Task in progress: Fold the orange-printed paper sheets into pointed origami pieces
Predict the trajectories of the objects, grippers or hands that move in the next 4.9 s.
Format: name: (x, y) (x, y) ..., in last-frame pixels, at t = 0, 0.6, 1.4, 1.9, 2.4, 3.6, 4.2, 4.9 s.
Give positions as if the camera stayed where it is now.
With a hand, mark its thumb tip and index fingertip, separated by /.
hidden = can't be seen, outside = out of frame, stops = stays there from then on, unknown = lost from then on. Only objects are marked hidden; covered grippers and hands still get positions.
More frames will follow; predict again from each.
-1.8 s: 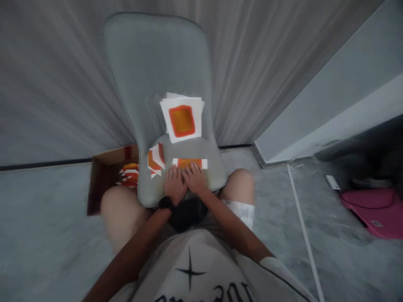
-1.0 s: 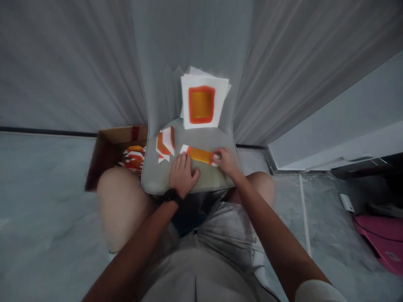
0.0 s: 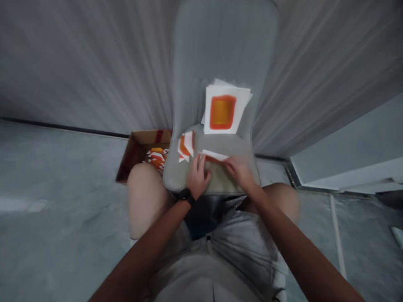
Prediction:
folded white paper with orange print: (215, 157) (222, 166) (222, 166) (222, 168) (220, 173) stops
left hand: (207, 171)/(204, 155) (210, 177)/(211, 168) (206, 173)/(204, 163) (205, 176)/(211, 167) (208, 180)/(211, 178) (209, 183)/(211, 182) (213, 188)/(223, 182) (216, 191)/(225, 179)
right hand: (224, 164)/(220, 163) (230, 179)/(226, 173) (227, 177)/(223, 177) (231, 160)/(230, 163) (231, 191)/(227, 180) (223, 188)/(221, 183) (223, 177)/(222, 179) (225, 185)/(224, 174)

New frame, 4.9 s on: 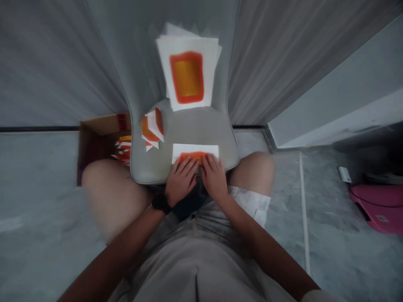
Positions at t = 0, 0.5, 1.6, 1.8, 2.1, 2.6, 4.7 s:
left hand: (195, 176)/(202, 162) (195, 175)/(200, 158) (191, 172)/(185, 154) (189, 173)/(186, 156) (192, 173)/(185, 155) (199, 184)/(205, 168) (66, 206)/(70, 218)
right hand: (203, 168)/(201, 157) (199, 169)/(202, 155) (206, 170)/(215, 154) (188, 173)/(193, 154) (196, 174)/(204, 158) (205, 174)/(210, 158) (204, 170)/(210, 157)

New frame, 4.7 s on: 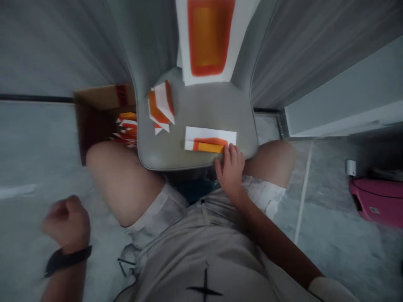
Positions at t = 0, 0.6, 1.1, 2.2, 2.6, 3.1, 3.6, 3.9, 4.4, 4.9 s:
folded white paper with orange print: (210, 140) (210, 139) (209, 138) (213, 142) (211, 145) (209, 144) (197, 138) (196, 140) (209, 140) (202, 139)
left hand: (73, 191)/(80, 204) (216, 173)/(222, 156) (216, 163)/(219, 150) (204, 156)/(209, 145) (205, 157)/(209, 149) (200, 151)/(200, 140) (183, 145)/(191, 139) (188, 144)/(186, 136) (200, 138)/(198, 117) (206, 148)/(207, 141)
right hand: (219, 158)/(226, 144) (225, 151)/(223, 139) (224, 138)/(227, 130) (217, 139)/(215, 142) (219, 144)/(219, 136) (220, 134)/(209, 147) (196, 147)/(193, 146) (196, 155)/(194, 146) (220, 138)/(225, 131) (219, 135)/(211, 130)

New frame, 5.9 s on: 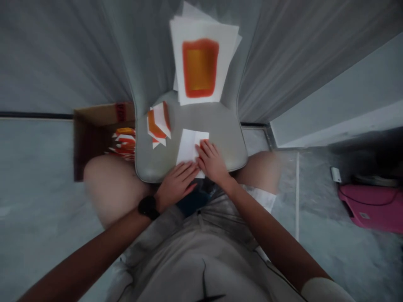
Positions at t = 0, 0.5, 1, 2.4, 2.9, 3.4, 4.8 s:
folded white paper with orange print: (192, 154) (193, 153) (194, 153) (202, 139) stops
left hand: (195, 181)/(202, 167) (197, 186)/(203, 169) (199, 157)/(203, 144) (205, 133)/(206, 125) (204, 131)/(203, 118) stops
right hand: (197, 157)/(196, 145) (202, 141)/(205, 129) (202, 134)/(204, 133) (208, 119)/(208, 120) (209, 125)/(202, 122) (204, 128)/(200, 126) (205, 126)/(201, 127)

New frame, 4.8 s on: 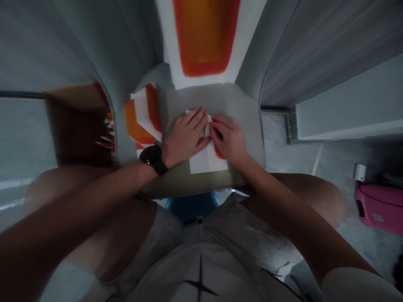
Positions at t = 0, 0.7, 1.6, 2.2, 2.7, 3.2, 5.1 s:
folded white paper with orange print: (207, 144) (207, 144) (207, 144) (207, 144) (206, 144) (203, 147) (215, 153)
left hand: (209, 136)/(211, 114) (209, 136)/(211, 114) (209, 136)/(213, 113) (209, 136)/(212, 113) (208, 135)/(209, 113) (207, 116)/(209, 107) (210, 130)/(210, 128)
right hand: (211, 127)/(205, 126) (211, 127)/(205, 122) (214, 126)/(205, 119) (215, 121)/(209, 119) (212, 117)/(214, 123) (211, 123)/(213, 127) unknown

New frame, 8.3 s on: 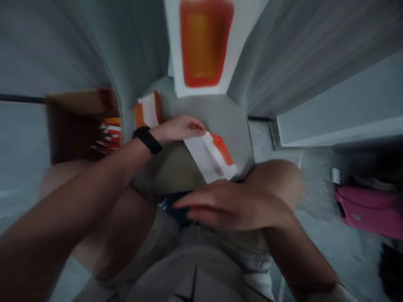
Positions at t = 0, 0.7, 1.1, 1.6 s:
left hand: (209, 135)/(207, 135) (204, 131)/(204, 135) (202, 127)/(203, 130) (205, 128)/(205, 131)

